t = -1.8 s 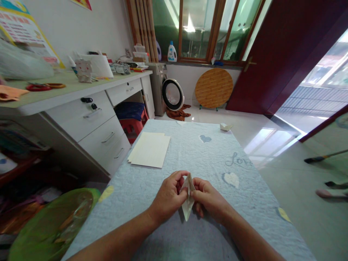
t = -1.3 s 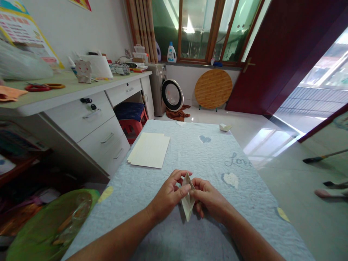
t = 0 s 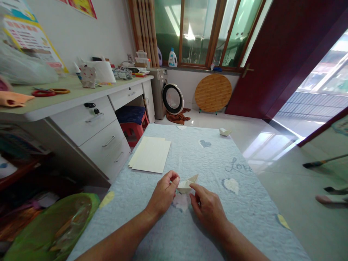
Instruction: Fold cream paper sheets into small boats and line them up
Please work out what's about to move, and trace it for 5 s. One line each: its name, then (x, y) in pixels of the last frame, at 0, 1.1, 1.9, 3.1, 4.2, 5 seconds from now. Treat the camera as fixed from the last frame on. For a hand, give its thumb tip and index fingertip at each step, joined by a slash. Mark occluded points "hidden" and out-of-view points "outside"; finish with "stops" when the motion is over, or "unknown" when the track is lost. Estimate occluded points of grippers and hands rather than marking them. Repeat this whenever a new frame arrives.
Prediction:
cream paper boat: (186, 186) (186, 196) (186, 197) (187, 189) (231, 139) (229, 137)
left hand: (180, 177)/(180, 183) (185, 191)/(187, 184) (184, 189)/(188, 181) (183, 176)/(187, 177) (183, 178)/(184, 176) (183, 182)/(184, 178)
right hand: (192, 195)/(187, 188) (192, 199)/(184, 198) (193, 200)/(184, 201) (196, 194)/(191, 198) (232, 142)/(232, 143) (230, 140)/(232, 140)

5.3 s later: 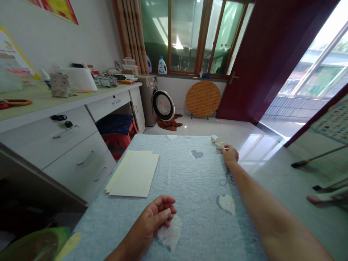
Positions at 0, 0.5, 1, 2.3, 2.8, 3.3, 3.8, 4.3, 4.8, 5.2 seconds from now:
cream paper sheet: (136, 174) (136, 174) (136, 174) (136, 174) (136, 173) (135, 174) (137, 173) (139, 170) (158, 163) (165, 163)
left hand: (172, 211)/(173, 202) (171, 212)/(172, 209) (160, 231)/(164, 233) (114, 189)/(116, 179) (110, 186)/(113, 178) (112, 184)/(115, 178) (112, 184)/(116, 177) (112, 186)/(113, 180) (147, 203)/(154, 187) (149, 203)/(155, 188)
right hand: (222, 148)/(225, 147) (208, 167)/(205, 164) (174, 192)/(170, 189) (136, 199)/(140, 178) (138, 194)/(140, 179) (133, 200)/(135, 185) (135, 196)/(137, 186) (142, 189)/(139, 193) (163, 174)/(160, 177) (172, 175)/(170, 178)

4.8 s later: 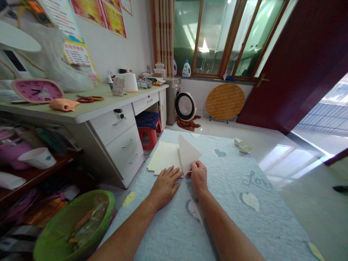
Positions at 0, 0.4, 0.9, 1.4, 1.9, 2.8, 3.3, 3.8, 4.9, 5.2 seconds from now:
cream paper sheet: (188, 154) (193, 155) (200, 154) (214, 155) (218, 178) (213, 200) (209, 198) stops
left hand: (178, 184)/(183, 173) (179, 184)/(183, 175) (180, 184)/(184, 174) (179, 179)/(185, 173) (174, 176)/(182, 174) (208, 208)/(212, 216) (196, 200)/(195, 181) (195, 198)/(199, 195) (194, 195)/(197, 191) (194, 195)/(197, 191)
right hand: (192, 164)/(189, 166) (199, 166)/(196, 169) (208, 166)/(207, 166) (223, 167)/(224, 165) (224, 192)/(226, 191) (233, 217)/(229, 215) (225, 202)/(222, 197) (226, 202)/(226, 189) (225, 200)/(225, 191) (225, 200)/(225, 192)

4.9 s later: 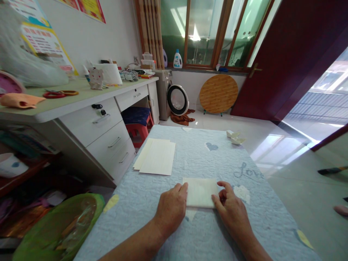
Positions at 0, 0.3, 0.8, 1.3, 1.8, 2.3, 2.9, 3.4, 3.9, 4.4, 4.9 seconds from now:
cream paper sheet: (200, 193) (200, 193) (200, 193) (201, 194) (200, 192) (196, 191) (198, 194) (201, 194) (200, 191) (200, 201) (199, 206)
left hand: (184, 192)/(187, 187) (184, 193)/(187, 187) (185, 194)/(189, 189) (189, 200)/(192, 187) (188, 200)/(192, 188) (184, 202)/(191, 188) (180, 205)/(193, 192) (180, 205)/(192, 193) (189, 215)/(196, 200) (189, 202)/(194, 203) (186, 207)/(193, 208)
right hand: (216, 194)/(217, 185) (216, 195)/(217, 186) (217, 195)/(217, 186) (217, 195)/(215, 189) (207, 204)/(201, 207) (193, 199)/(198, 193) (205, 203)/(210, 184) (227, 207)/(226, 186) (215, 204)/(212, 211) (213, 211)/(208, 193) (216, 224)/(207, 224)

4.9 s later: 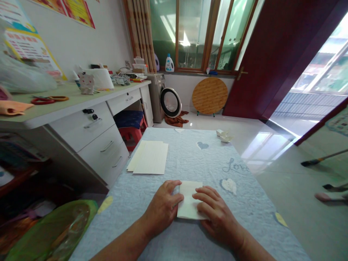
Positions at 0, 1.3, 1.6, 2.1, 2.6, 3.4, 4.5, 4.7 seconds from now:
cream paper sheet: (190, 199) (190, 191) stops
left hand: (178, 202)/(184, 202) (179, 195)/(185, 194) (180, 196)/(184, 196) (176, 200)/(185, 191) (177, 201)/(184, 191) (178, 200)/(184, 192) stops
right hand: (205, 214)/(196, 214) (200, 196)/(197, 197) (200, 197)/(197, 198) (200, 197)/(198, 197) (200, 197)/(198, 197) (200, 196)/(198, 197) (200, 196)/(197, 197) (200, 197)/(198, 200)

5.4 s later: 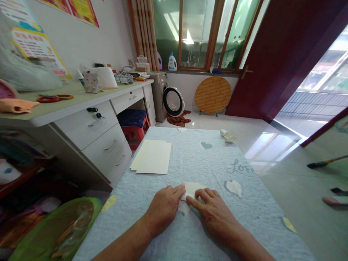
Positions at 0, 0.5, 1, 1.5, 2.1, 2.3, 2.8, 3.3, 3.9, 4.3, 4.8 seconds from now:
left hand: (179, 198)/(187, 191) (178, 197)/(187, 193) (182, 197)/(187, 194) (181, 198)/(186, 195) (182, 199)/(183, 182) (184, 203)/(182, 182) (183, 200)/(186, 183) (182, 193)/(187, 194) (175, 198)/(187, 191) (180, 202)/(186, 200) (185, 200)/(185, 199)
right hand: (199, 209)/(186, 202) (187, 222)/(182, 201) (186, 230)/(184, 202) (193, 233)/(192, 205) (211, 209)/(207, 198) (203, 200)/(202, 176) (205, 191)/(201, 194) (208, 197)/(199, 194) (192, 214)/(194, 215) (195, 202)/(196, 210) (200, 198)/(201, 206)

